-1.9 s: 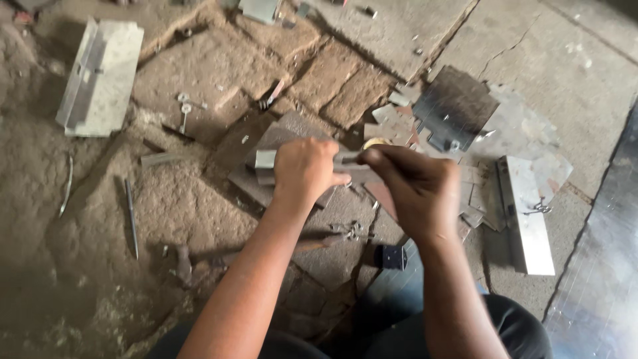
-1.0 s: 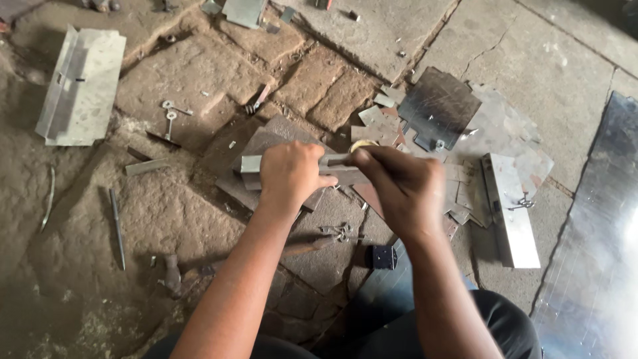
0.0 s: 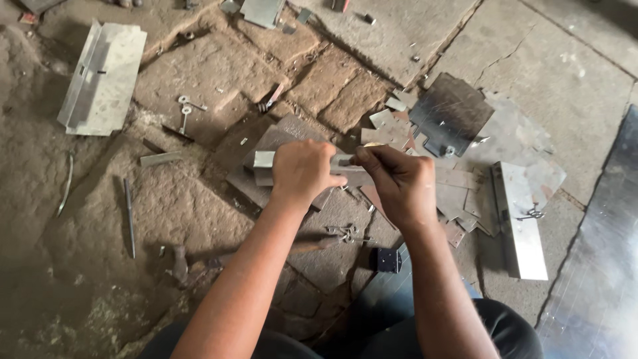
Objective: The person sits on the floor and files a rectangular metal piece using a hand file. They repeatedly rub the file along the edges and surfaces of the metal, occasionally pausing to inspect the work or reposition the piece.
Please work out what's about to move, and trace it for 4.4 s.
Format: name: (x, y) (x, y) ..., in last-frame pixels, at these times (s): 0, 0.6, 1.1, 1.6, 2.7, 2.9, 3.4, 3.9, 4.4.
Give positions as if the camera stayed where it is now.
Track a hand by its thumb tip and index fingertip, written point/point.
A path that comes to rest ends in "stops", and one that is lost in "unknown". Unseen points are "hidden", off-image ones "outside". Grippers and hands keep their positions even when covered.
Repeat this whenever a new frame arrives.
flat hand file: (352, 160) (347, 147) (340, 146) (342, 153) (353, 158) (353, 158) (347, 156) (342, 150) (339, 159)
right hand: (368, 160)/(367, 152) (369, 156)/(367, 155) (358, 151)/(355, 149) (354, 148)/(353, 144) (363, 150)/(361, 147) (368, 155)/(367, 150) (369, 145)/(364, 149) (362, 142)/(360, 144) (355, 146)/(353, 145)

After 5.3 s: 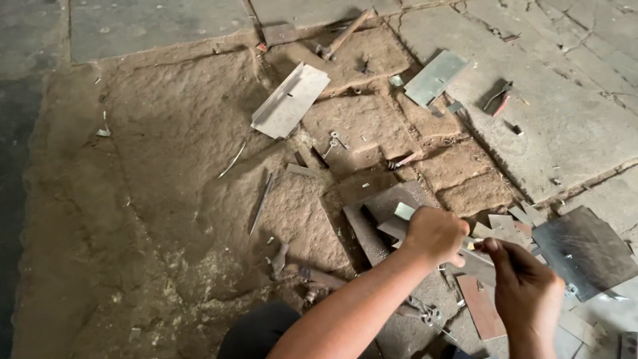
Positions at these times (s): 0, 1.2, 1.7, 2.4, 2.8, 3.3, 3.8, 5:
flat hand file: (477, 246) (487, 252) (493, 255) (487, 257) (497, 261) (486, 251) (482, 247) (480, 246)
right hand: (502, 251)/(500, 247) (495, 250)/(493, 246) (507, 253)/(500, 251) (506, 262)/(502, 256) (519, 266)/(512, 261) (497, 264)/(498, 257) (499, 256)/(496, 250) (495, 262)/(495, 258)

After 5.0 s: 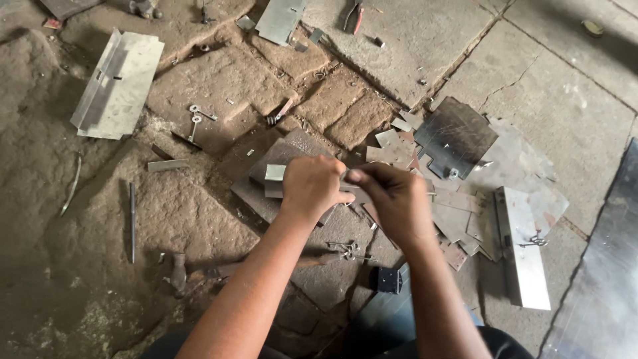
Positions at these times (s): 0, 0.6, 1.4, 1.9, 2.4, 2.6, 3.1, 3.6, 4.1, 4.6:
flat hand file: (348, 172) (357, 181) (365, 186) (368, 180) (355, 164) (355, 176) (367, 177) (358, 176) (359, 182) (371, 189)
right hand: (363, 182)/(365, 177) (370, 181)/(371, 178) (380, 186)/(378, 180) (375, 177)/(372, 174) (369, 172)/(367, 169) (367, 174)/(367, 169) (373, 173)/(371, 170) (368, 182)/(364, 177) (370, 190)/(370, 183) (377, 186)/(375, 182)

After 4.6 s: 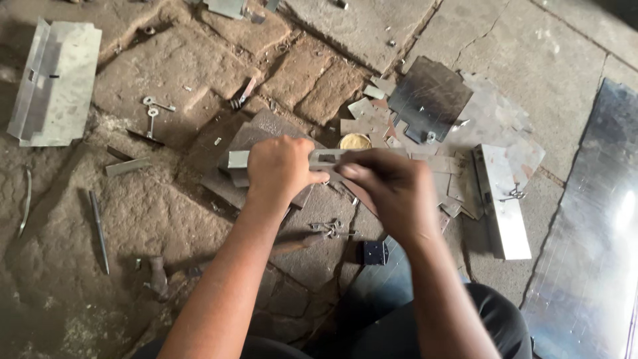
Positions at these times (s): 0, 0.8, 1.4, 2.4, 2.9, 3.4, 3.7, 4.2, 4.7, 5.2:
flat hand file: (338, 164) (332, 156) (324, 157) (318, 146) (321, 157) (332, 169) (332, 171) (329, 158) (323, 157) (324, 161)
right hand: (342, 160)/(342, 155) (333, 154)/(333, 147) (321, 155)/(320, 147) (331, 160)/(333, 149) (330, 157)/(330, 152) (331, 168)/(329, 157) stops

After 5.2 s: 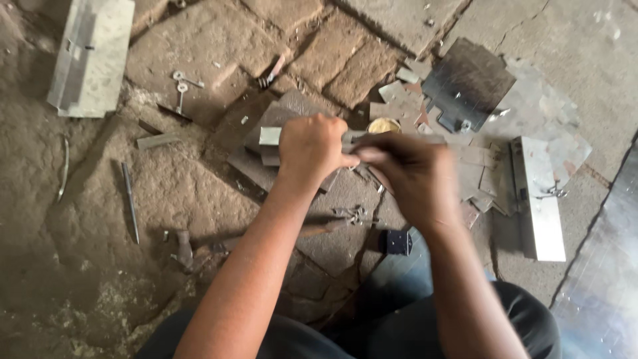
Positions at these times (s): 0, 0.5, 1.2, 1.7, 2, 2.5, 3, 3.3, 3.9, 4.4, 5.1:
folded metal tray with rectangular slot: (348, 149) (353, 148) (348, 151) (316, 164) (307, 170) (336, 202) (385, 259) (383, 265) (373, 271) (384, 278) (379, 306)
flat hand file: (357, 145) (371, 141) (397, 250) (373, 292) stops
small black lock body: (397, 242) (397, 242) (397, 242) (397, 242) (399, 250) (504, 200) (430, 238) (402, 253) (396, 273) (410, 282) (407, 312)
left hand: (358, 163)/(331, 144) (357, 165)/(329, 147) (355, 167)/(337, 142) (293, 204)/(231, 218) (282, 176)/(274, 191) (312, 191)/(288, 216) (367, 227)/(398, 195) (366, 233)/(408, 206) (381, 244)/(402, 215) (396, 246)/(412, 219) (359, 304)/(362, 289)
right hand: (367, 149)/(367, 143) (372, 138)/(370, 132) (415, 262)/(415, 241) (374, 249)/(374, 228) (404, 250)/(397, 227) (472, 207)/(484, 174) (407, 253)/(401, 206) (388, 251)/(381, 244) (387, 264)/(372, 252) (406, 287)/(386, 257) (406, 336)/(382, 299)

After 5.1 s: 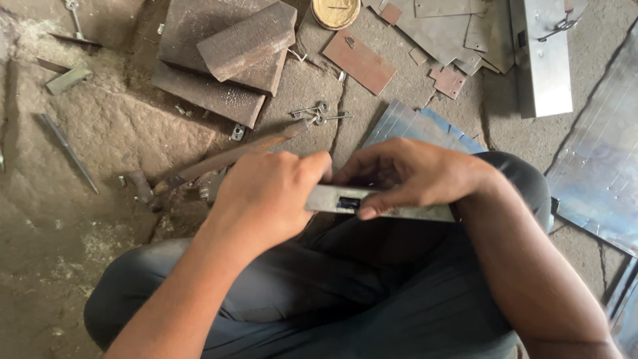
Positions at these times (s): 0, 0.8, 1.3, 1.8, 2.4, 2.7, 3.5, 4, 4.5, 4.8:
folded metal tray with rectangular slot: (332, 196) (335, 222) (331, 219) (329, 220) (328, 222) (329, 222) (329, 217) (328, 214) (341, 202) (339, 204)
small black lock body: (348, 194) (347, 215) (344, 213) (342, 214) (341, 216) (341, 215) (346, 213) (347, 211) (372, 231) (366, 234)
left hand: (309, 198)/(309, 182) (312, 229)/(325, 216) (307, 231)/(319, 216) (309, 235)/(321, 216) (307, 235)/(319, 216) (308, 235)/(320, 218) (313, 222)/(324, 217) (311, 219)/(320, 215) (360, 238)/(362, 227) (359, 241)/(362, 235)
right hand: (363, 221)/(341, 189) (373, 249)/(358, 213) (367, 245)/(353, 210) (373, 243)/(354, 212) (371, 251)/(350, 214) (374, 253)/(352, 213) (375, 257)/(357, 207) (370, 259)/(346, 199) (392, 226)/(388, 200) (391, 245)/(398, 220)

